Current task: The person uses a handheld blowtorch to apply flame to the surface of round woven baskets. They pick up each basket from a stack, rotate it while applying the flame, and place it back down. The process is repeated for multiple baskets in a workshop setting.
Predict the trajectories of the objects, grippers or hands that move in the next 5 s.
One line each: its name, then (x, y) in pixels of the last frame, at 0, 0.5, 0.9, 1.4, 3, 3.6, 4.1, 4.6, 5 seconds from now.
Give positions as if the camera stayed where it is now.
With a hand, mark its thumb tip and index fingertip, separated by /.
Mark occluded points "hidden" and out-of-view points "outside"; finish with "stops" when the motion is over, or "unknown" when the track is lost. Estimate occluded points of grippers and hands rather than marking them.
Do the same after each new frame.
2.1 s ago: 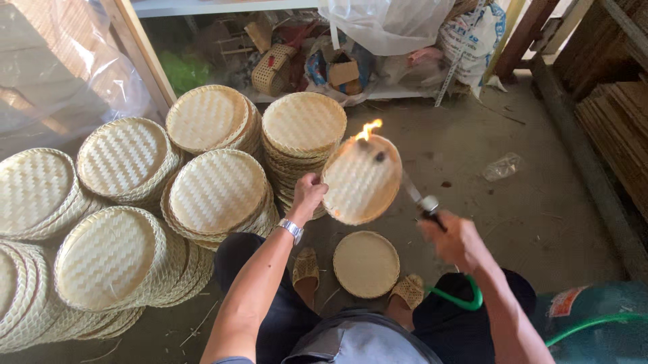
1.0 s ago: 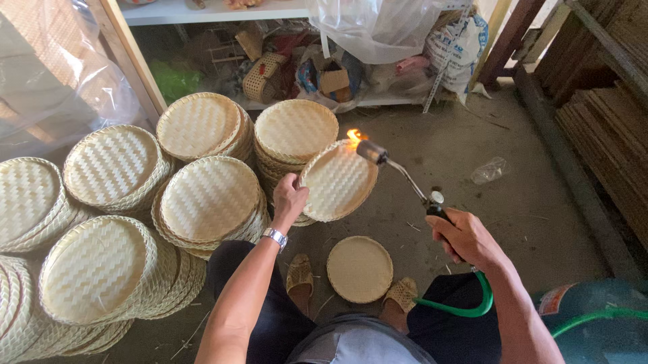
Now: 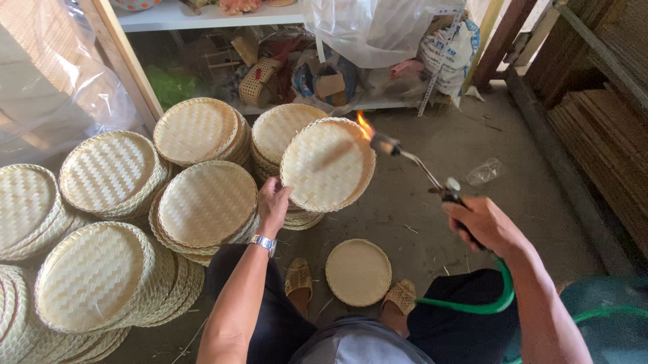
blowtorch with green hose: (433, 180) (427, 195) (405, 219) (426, 186) hidden (409, 203) (428, 201) (434, 199) (406, 197)
round woven basket tray: (327, 165) (316, 152) (315, 142) (319, 151) (359, 200) (338, 182) (324, 182) (323, 169) (337, 170)
left hand: (290, 187)/(289, 183) (284, 185)/(283, 179) (287, 182)/(286, 176) (287, 186)/(287, 181) (352, 185)/(350, 187) (304, 176)/(311, 181) (291, 167)/(295, 176) (269, 167)/(276, 165) (304, 173)/(313, 176)
right hand: (448, 206)/(455, 228) (443, 218)/(450, 239) (426, 241)/(435, 260) (438, 214)/(443, 235) unknown

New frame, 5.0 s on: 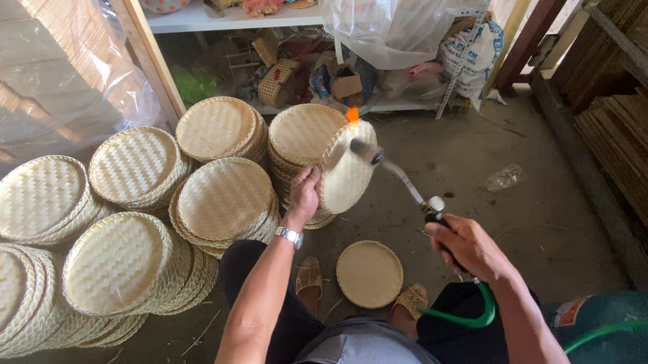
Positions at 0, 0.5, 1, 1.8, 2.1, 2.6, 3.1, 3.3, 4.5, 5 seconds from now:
blowtorch with green hose: (416, 194) (399, 214) (410, 210) (431, 195) (433, 197) (433, 200) (436, 193) (434, 194) (445, 199) (455, 195)
round woven basket tray: (348, 167) (329, 151) (305, 144) (305, 142) (306, 147) (312, 158) (317, 174) (321, 181) (334, 126) (339, 77)
left hand: (316, 169)/(324, 172) (289, 162)/(297, 154) (263, 162)/(270, 152) (251, 158)/(259, 146) (248, 155)/(256, 144) (253, 153)/(259, 146) (268, 159)/(273, 161) (277, 162)/(283, 164) (309, 122)/(313, 115) (316, 90)/(321, 83)
right hand: (433, 227)/(440, 249) (419, 242)/(431, 263) (427, 242)/(437, 264) (449, 223)/(455, 247) (454, 224)/(459, 249) (455, 223)/(460, 247) (457, 220)/(458, 241) (456, 220)/(459, 241) (461, 232)/(463, 254) (468, 227)/(467, 247)

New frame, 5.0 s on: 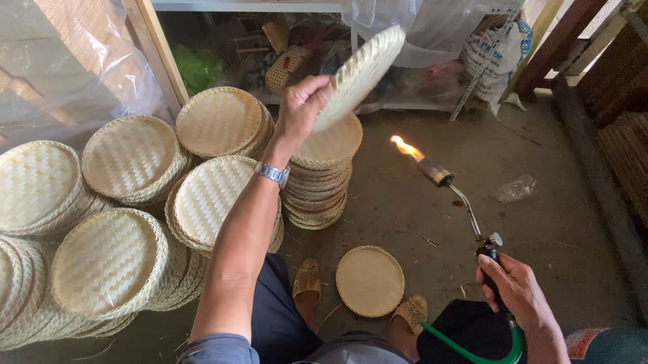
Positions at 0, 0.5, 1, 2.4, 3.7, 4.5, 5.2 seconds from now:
blowtorch with green hose: (473, 219) (462, 209) (461, 193) (450, 201) (464, 239) (470, 220) (479, 208)
round woven basket tray: (354, 79) (321, 130) (314, 126) stops
round woven basket tray: (370, 281) (370, 281) (370, 281) (365, 261) (378, 118) (368, 130) (365, 151)
left hand: (329, 95)/(334, 87) (315, 164)/(326, 160) (349, 207)/(355, 188) (363, 252)/(353, 253) (343, 162)/(341, 166) (326, 169)/(327, 172) (321, 174)/(320, 175)
right hand: (484, 256)/(482, 277) (472, 241)/(470, 260) (469, 220)/(462, 232) (454, 229)/(451, 233) (482, 276)/(479, 296) (485, 256)/(485, 282) (495, 242)/(494, 269)

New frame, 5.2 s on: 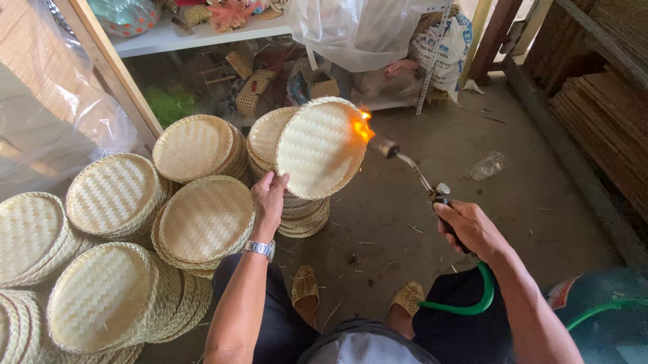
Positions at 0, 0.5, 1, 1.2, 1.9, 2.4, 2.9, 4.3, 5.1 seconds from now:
blowtorch with green hose: (423, 180) (425, 179) (421, 190) (413, 217) (420, 173) (409, 181) (437, 190) (415, 182) (392, 205)
round woven basket tray: (321, 148) (325, 157) (322, 159) (324, 157) (334, 170) (338, 174) (346, 169) (381, 243) (352, 187)
left hand: (288, 175)/(287, 176) (289, 175)/(290, 175) (288, 174)/(288, 170) (288, 173)/(288, 173) (302, 179)/(297, 183) (308, 183)/(304, 186) (314, 201)/(315, 195) (364, 199)/(368, 192) (319, 194)/(316, 189)
right hand: (440, 206)/(444, 230) (443, 207)/(445, 231) (439, 216)/(442, 240) (431, 232)/(435, 256) (433, 194)/(437, 220) (428, 207)/(432, 230) (430, 221)/(433, 232) (421, 222)/(430, 220) (408, 233)/(416, 249)

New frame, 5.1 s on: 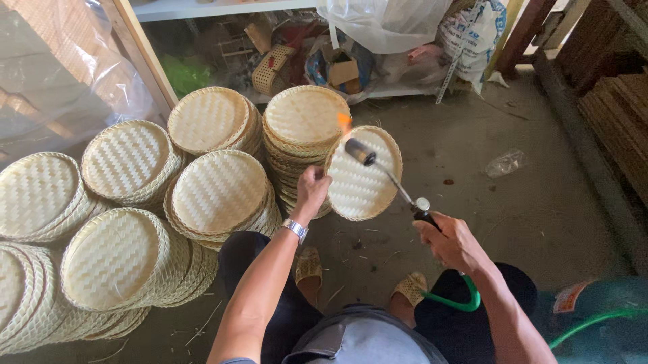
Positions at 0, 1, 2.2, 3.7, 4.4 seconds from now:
blowtorch with green hose: (404, 193) (445, 183) (448, 186) (442, 177) (447, 190)
round woven basket tray: (363, 173) (345, 169) (342, 176) (353, 157) (340, 145)
left hand: (329, 177)/(327, 172) (306, 171)/(302, 167) (302, 170)/(300, 159) (316, 183)/(313, 179) (309, 178)/(303, 176)
right hand: (419, 223)/(425, 240) (462, 208)/(466, 231) (470, 211)/(479, 237) (454, 203)/(460, 227) (459, 219)/(463, 241)

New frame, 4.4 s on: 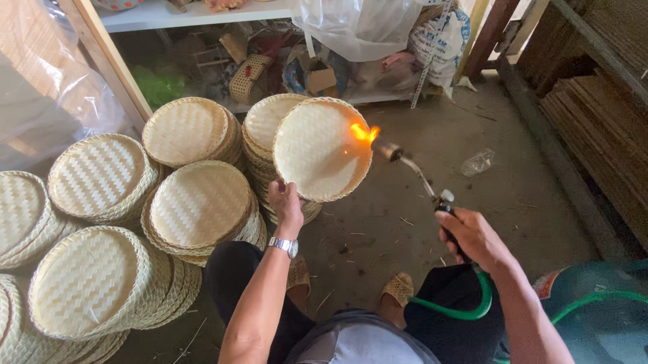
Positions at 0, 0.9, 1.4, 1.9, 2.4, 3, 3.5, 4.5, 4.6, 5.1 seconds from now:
blowtorch with green hose: (428, 188) (400, 181) (460, 192) (456, 213) (427, 206) (415, 204) (442, 204) (423, 209) (418, 211) (425, 198)
round woven basket tray: (323, 149) (349, 174) (369, 246) (364, 217) (348, 190) (340, 175) (337, 168) (312, 133) (310, 133) (307, 136)
left hand: (293, 182)/(287, 180) (313, 193)/(302, 172) (359, 246)/(363, 235) (353, 214)/(349, 213) (325, 183)/(330, 191) (321, 181)/(326, 185) (296, 173)/(300, 176) (262, 155)/(268, 145) (259, 156)/(265, 145) (251, 155)/(258, 142)
right hand: (441, 216)/(446, 238) (420, 205)/(424, 226) (472, 228)/(466, 243) (468, 245)/(466, 267) (438, 237)/(442, 259) (434, 235)/(437, 256) (457, 229)/(457, 251) (444, 236)/(450, 260) (444, 233)/(450, 256) (446, 222)/(454, 247)

